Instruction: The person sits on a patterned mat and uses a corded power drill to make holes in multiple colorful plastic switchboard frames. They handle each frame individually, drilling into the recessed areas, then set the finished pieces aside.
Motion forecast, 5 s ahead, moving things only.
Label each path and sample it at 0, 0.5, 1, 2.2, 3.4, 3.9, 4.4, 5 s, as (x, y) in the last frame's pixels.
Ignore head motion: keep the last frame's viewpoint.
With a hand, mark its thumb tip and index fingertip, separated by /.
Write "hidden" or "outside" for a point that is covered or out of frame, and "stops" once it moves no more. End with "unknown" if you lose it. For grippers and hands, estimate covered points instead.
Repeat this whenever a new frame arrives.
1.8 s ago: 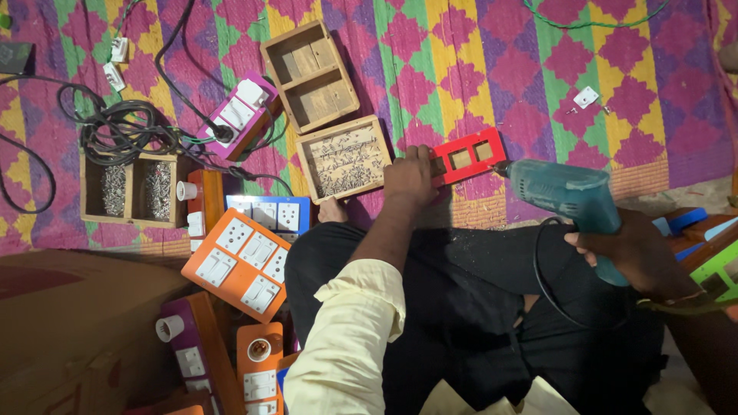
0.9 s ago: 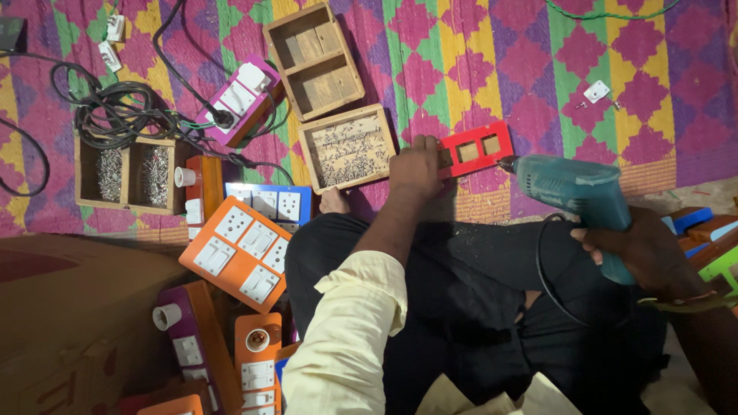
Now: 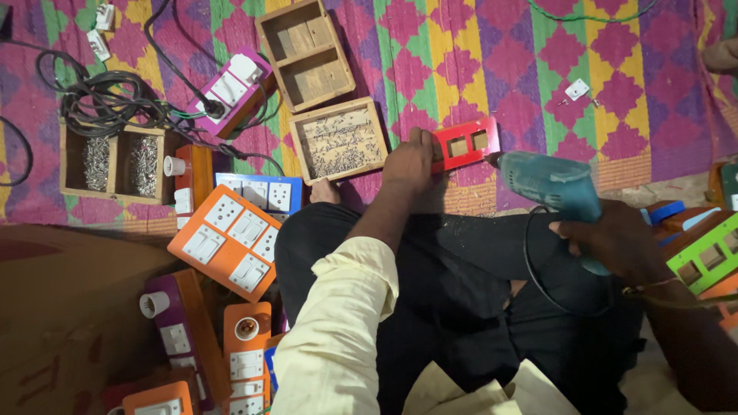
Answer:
teal corded power drill: (553, 184) (570, 191) (556, 136) (547, 116) (556, 103) (558, 102) (542, 102) (537, 88)
right hand: (557, 229)/(575, 240) (575, 236)/(575, 234) (559, 177)/(557, 178) (556, 156)/(560, 153) (565, 141)/(575, 139) (572, 139)/(581, 141) (559, 142)/(573, 148) (559, 123)/(583, 130)

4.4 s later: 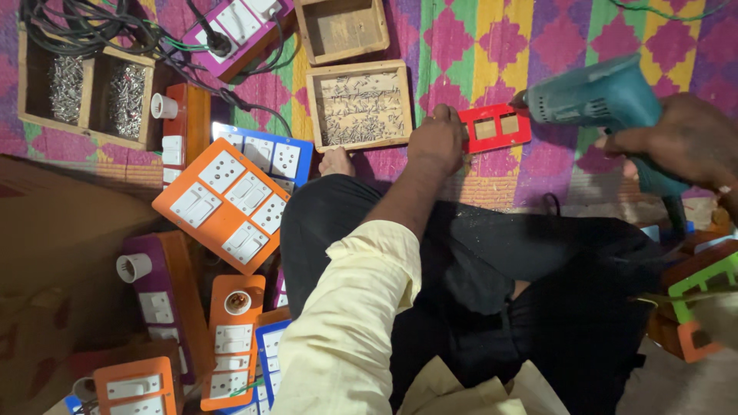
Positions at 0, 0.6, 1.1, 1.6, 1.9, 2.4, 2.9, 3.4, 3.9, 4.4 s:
teal corded power drill: (595, 99) (592, 82) (631, 61) (579, 103) (551, 105) (549, 104) (545, 102) (546, 101) (532, 97) (542, 97)
left hand: (457, 144)/(448, 115) (456, 138)/(449, 117) (455, 141)/(449, 118) (452, 130)/(441, 116) (446, 130)/(438, 126) (442, 121)/(439, 123) stops
right hand: (604, 147)/(615, 155) (607, 126)/(629, 136) (622, 119)/(634, 124) (588, 155)/(606, 161) (567, 156)/(586, 163) (559, 149)/(575, 156) (557, 151)/(575, 152) (559, 150)/(576, 149) (552, 145)/(584, 142) (564, 148)/(584, 146)

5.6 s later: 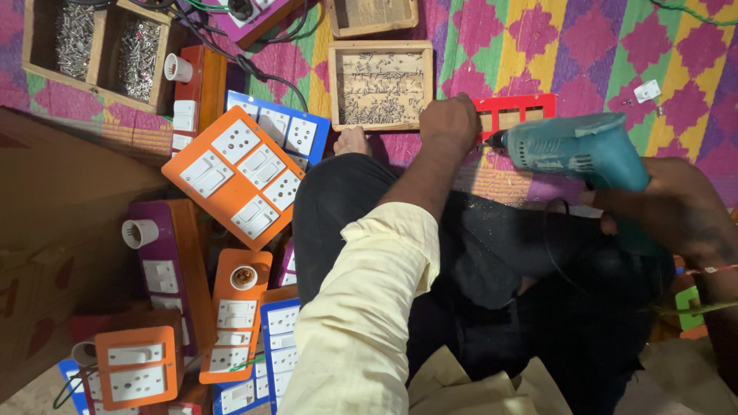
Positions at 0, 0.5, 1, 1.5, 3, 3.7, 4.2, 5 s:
teal corded power drill: (579, 148) (582, 148) (581, 149) (581, 148) (578, 198) (648, 217) (644, 216) (634, 216)
left hand: (465, 106)/(461, 109) (465, 108)/(459, 109) (466, 111)/(461, 110) (465, 111)/(460, 110) (470, 116)/(462, 108) (488, 146)/(480, 140) (488, 150)/(475, 152) (532, 147)/(540, 131)
right hand: (602, 194)/(594, 192) (600, 196)/(596, 195) (603, 185)/(590, 188) (598, 199)/(598, 200) (597, 245)/(591, 228) (643, 246)/(619, 238) (650, 255)/(637, 242) (638, 256)/(620, 245)

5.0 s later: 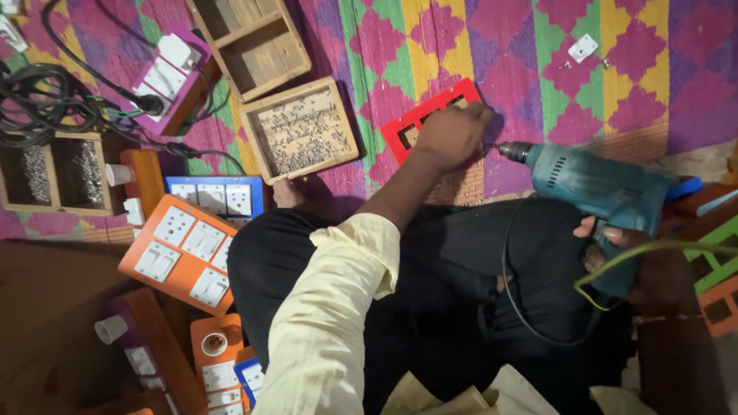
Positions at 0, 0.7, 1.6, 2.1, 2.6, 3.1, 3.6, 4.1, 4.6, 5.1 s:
teal corded power drill: (597, 187) (597, 190) (590, 185) (588, 186) (586, 186) (575, 189) (578, 187) (573, 186) (568, 184) (580, 185)
red switchboard frame: (436, 120) (434, 124) (431, 119) (432, 122) (434, 121) (418, 123) outside stops
green switchboard frame: (715, 254) (715, 254) (715, 254) (715, 254) (715, 254) (715, 254) (715, 254) (715, 254) (724, 210) (439, 34)
orange switchboard frame: (720, 309) (720, 309) (720, 309) (720, 309) (720, 309) (720, 309) (720, 309) (720, 309) outside (457, 102)
left hand: (475, 140)/(479, 121) (485, 117)/(474, 113) (400, 121)/(394, 107) (400, 118)/(401, 114) (444, 164)/(430, 153) (409, 156)/(400, 156) outside (736, 304)/outside (735, 276)/outside (440, 106)/(434, 102)
right hand: (610, 231)/(593, 221) (611, 232)/(598, 223) (601, 222)/(582, 216) (597, 224)/(585, 211) (597, 226)/(584, 213) (589, 228)/(570, 216) (580, 227)/(567, 216) (573, 228)/(558, 222) (568, 221)/(552, 217) (582, 225)/(568, 221)

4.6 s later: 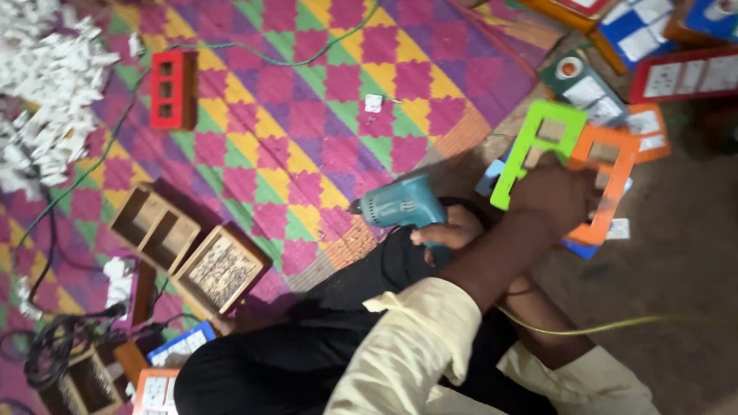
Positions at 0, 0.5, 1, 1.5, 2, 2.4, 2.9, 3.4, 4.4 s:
teal corded power drill: (404, 205) (409, 203) (390, 217) (359, 230) (358, 228) (358, 226) (367, 220) (386, 229) (349, 191)
green switchboard frame: (537, 152) (265, 161) (286, 202) stops
orange switchboard frame: (597, 182) (305, 193) (315, 227) (313, 229) (316, 225) (317, 225) (318, 226) (320, 225) (328, 226)
left hand: (588, 196)/(592, 179) (296, 202)/(296, 198) (317, 250)/(299, 231) (305, 254)/(287, 232) (313, 254)/(289, 226) (306, 249)/(292, 227) (297, 241)/(293, 228) (302, 242)/(293, 226) (309, 238)/(305, 221)
right hand: (418, 233)/(414, 234) (425, 231)/(423, 231) (404, 254)/(411, 250) (378, 267)/(392, 257) (377, 265)/(400, 261) (379, 262)/(408, 259) (396, 251)/(418, 250) (408, 259)/(425, 259) (374, 224)/(383, 218)

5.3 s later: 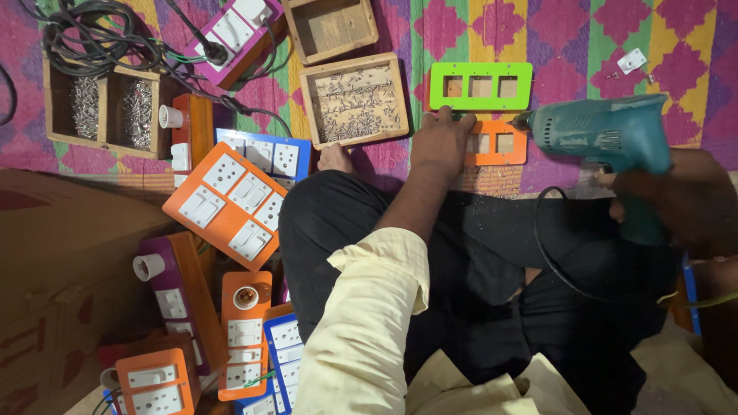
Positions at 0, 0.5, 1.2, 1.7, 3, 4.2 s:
teal corded power drill: (604, 130) (605, 130) (583, 127) (605, 122) (607, 125) (594, 134)
left hand: (459, 140)/(469, 122) (459, 140)/(468, 124) (463, 141)/(474, 124) (457, 152)/(471, 128) (458, 151)/(474, 125) (443, 132)/(442, 114)
right hand: (603, 182)/(607, 183) (605, 181)/(610, 184) (597, 177)/(607, 179) (610, 173)/(625, 180) (612, 173)/(620, 177) (608, 186)/(609, 175)

